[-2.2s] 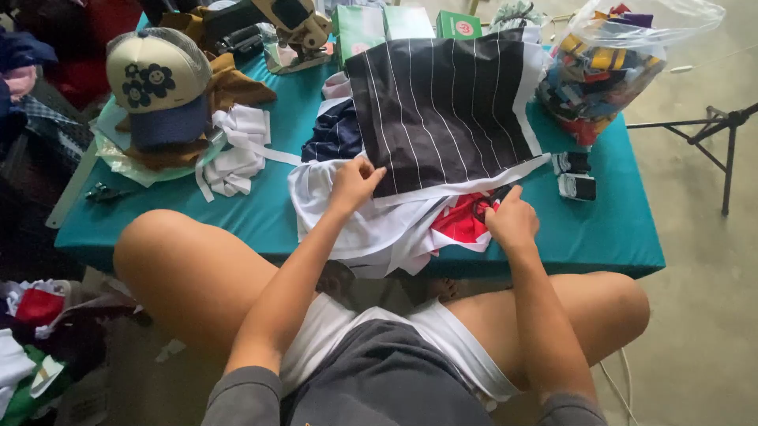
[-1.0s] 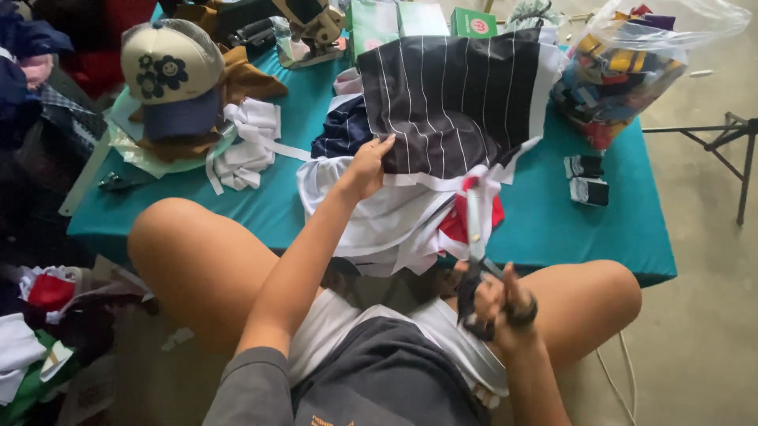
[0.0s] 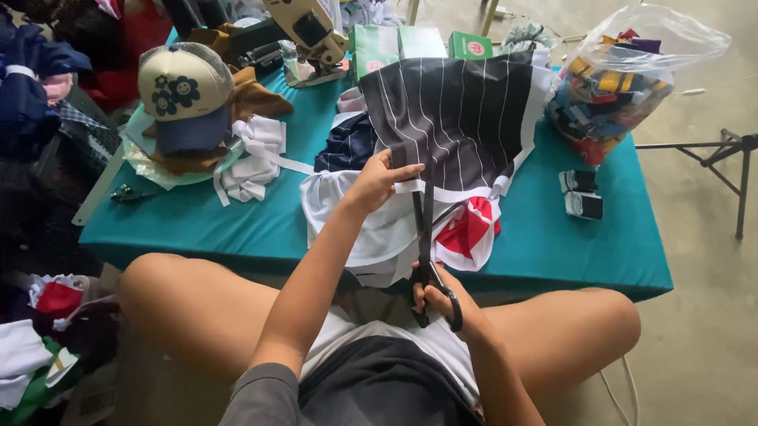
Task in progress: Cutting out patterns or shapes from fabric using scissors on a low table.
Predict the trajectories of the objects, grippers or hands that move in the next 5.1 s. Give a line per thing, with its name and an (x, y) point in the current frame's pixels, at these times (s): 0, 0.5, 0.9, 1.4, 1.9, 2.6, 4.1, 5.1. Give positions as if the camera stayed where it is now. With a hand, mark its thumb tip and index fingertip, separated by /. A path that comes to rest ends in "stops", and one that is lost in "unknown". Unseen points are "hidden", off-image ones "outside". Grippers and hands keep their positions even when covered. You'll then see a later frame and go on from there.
large black scissors: (425, 243) (432, 218) (433, 215) (436, 220) stops
left hand: (426, 168)/(417, 157) (430, 168)/(422, 151) (429, 163)/(420, 139) (428, 166)/(420, 133) (426, 172)/(420, 131) (421, 175)/(415, 131) (419, 177)/(414, 132) (432, 209)/(427, 171)
right hand: (424, 291)/(409, 273) (423, 258)/(414, 252) (427, 254)/(422, 244) (428, 264)/(423, 244) (428, 264)/(424, 242) (425, 263)/(427, 246) (424, 264)/(428, 251) (430, 265)/(420, 243)

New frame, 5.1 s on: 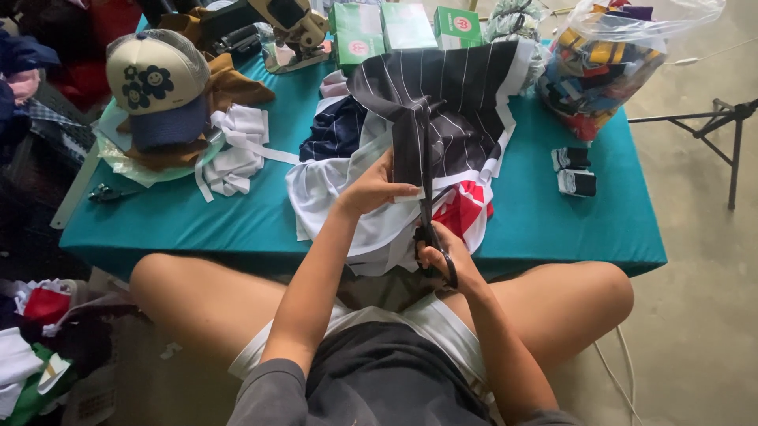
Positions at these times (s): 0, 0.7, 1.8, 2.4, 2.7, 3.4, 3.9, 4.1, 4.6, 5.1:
left hand: (420, 193)/(413, 154) (422, 187)/(412, 152) (385, 116)/(403, 130) (381, 116)/(404, 118) (385, 113)/(409, 122) (388, 116)/(412, 121) (386, 116)/(410, 123) (386, 119)/(410, 125) (391, 133)/(405, 144) (361, 116)/(366, 118)
right hand: (421, 251)/(411, 229) (421, 246)/(414, 231) (415, 249)/(413, 230) (419, 249)/(418, 220) (417, 248)/(419, 221) (415, 246)/(419, 229) (416, 246)/(418, 233) (417, 248)/(418, 231) (420, 248)/(414, 230) (439, 263)/(428, 243)

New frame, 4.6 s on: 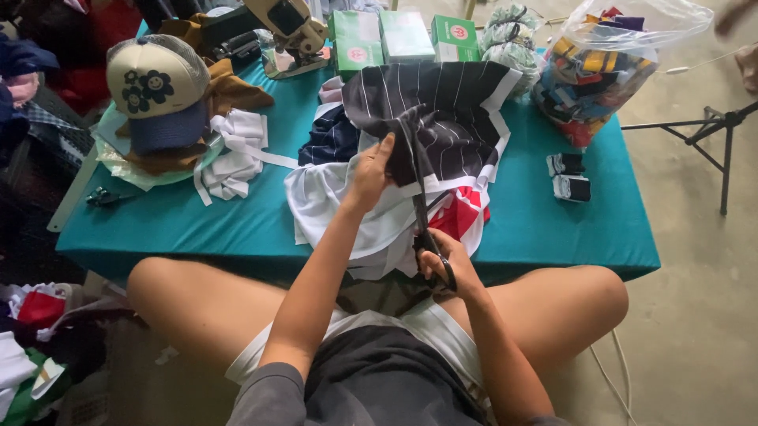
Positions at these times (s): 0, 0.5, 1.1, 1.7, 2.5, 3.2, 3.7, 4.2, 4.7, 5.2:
large black scissors: (422, 213) (423, 216) (428, 222) (430, 217) (434, 231) (426, 230) (418, 211) stops
left hand: (390, 139)/(404, 150) (361, 122)/(366, 124) (388, 142)/(390, 150) (378, 139)/(383, 144) (379, 127)/(378, 125) (392, 126)/(394, 127) (397, 150)/(405, 149) (393, 149)/(401, 146) (392, 153)/(399, 151) (392, 154)/(399, 153)
right hand: (419, 252)/(413, 235) (438, 267)/(427, 247) (438, 274)/(431, 243) (438, 265)/(430, 239) (445, 272)/(429, 266) (446, 277)/(425, 274) (419, 256)/(408, 233) (415, 254)/(410, 229) stops

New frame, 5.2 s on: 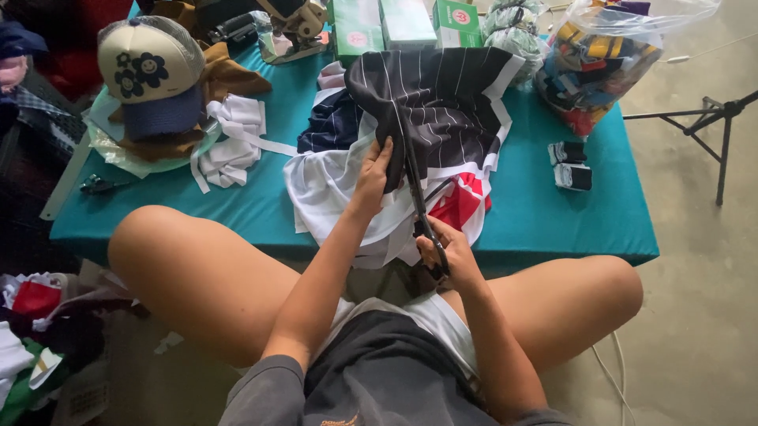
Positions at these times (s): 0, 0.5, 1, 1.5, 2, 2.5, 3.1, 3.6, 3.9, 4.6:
black pinstriped fabric with white border: (434, 108) (433, 108) (426, 110) (428, 116) (431, 121) stops
large black scissors: (418, 196) (419, 204) (443, 221) (452, 207) (433, 208) (423, 236) (412, 214) (410, 201) stops
left hand: (393, 141)/(400, 141) (391, 142)/(399, 138) (380, 134)/(387, 157) (398, 142)/(392, 145) (386, 133)/(379, 153) (361, 114)/(369, 138) (370, 118)/(383, 140) (378, 128)/(398, 144) stops
right hand: (415, 240)/(411, 220) (417, 245)/(412, 229) (466, 266)/(442, 261) (464, 253)/(446, 247) (451, 269)/(425, 236) (454, 289)/(423, 265) (430, 273)/(408, 251) (416, 247)/(402, 221) (414, 247)/(403, 219) (408, 246)/(404, 224)

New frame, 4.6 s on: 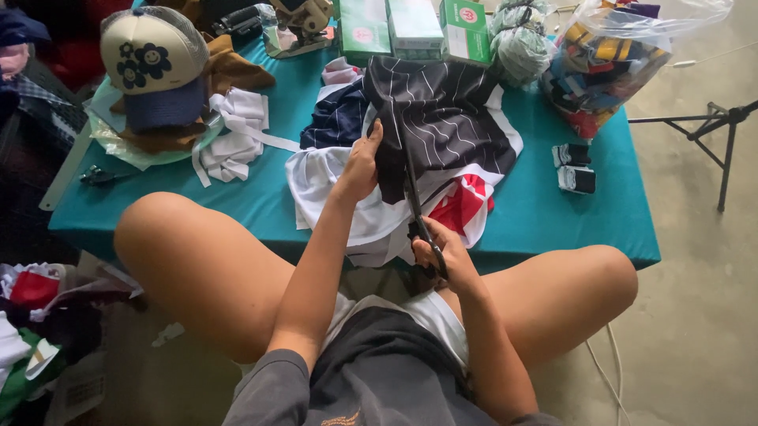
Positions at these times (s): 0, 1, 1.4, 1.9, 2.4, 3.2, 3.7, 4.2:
left hand: (380, 125)/(397, 141) (386, 136)/(396, 126) (380, 135)/(393, 130) (392, 139)/(400, 127) (383, 131)/(388, 118) (400, 136)/(407, 135) stops

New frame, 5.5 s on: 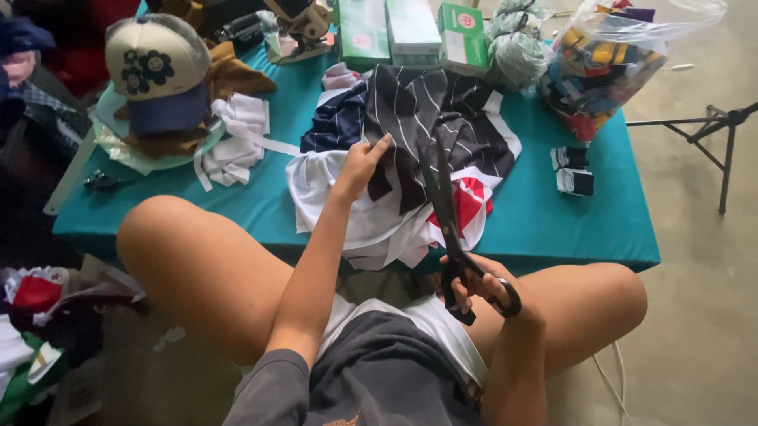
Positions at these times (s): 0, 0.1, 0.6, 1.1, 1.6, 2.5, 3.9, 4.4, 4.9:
large black scissors: (448, 227) (448, 228) (439, 229) (424, 223) (420, 211) (412, 211) (403, 211) stops
left hand: (386, 140)/(384, 160) (394, 138)/(381, 168) (377, 127)/(385, 140) (370, 128)/(383, 138) (388, 138)/(393, 138) (381, 122)/(398, 127) (377, 116)/(385, 128) (371, 126)/(382, 142) (356, 131)/(374, 131)
right hand: (492, 274)/(446, 266) (492, 275)/(445, 267) (470, 275)/(439, 277) (442, 272)/(420, 269) (417, 253)/(408, 237) (412, 254)/(404, 236) (402, 257)/(399, 235) stops

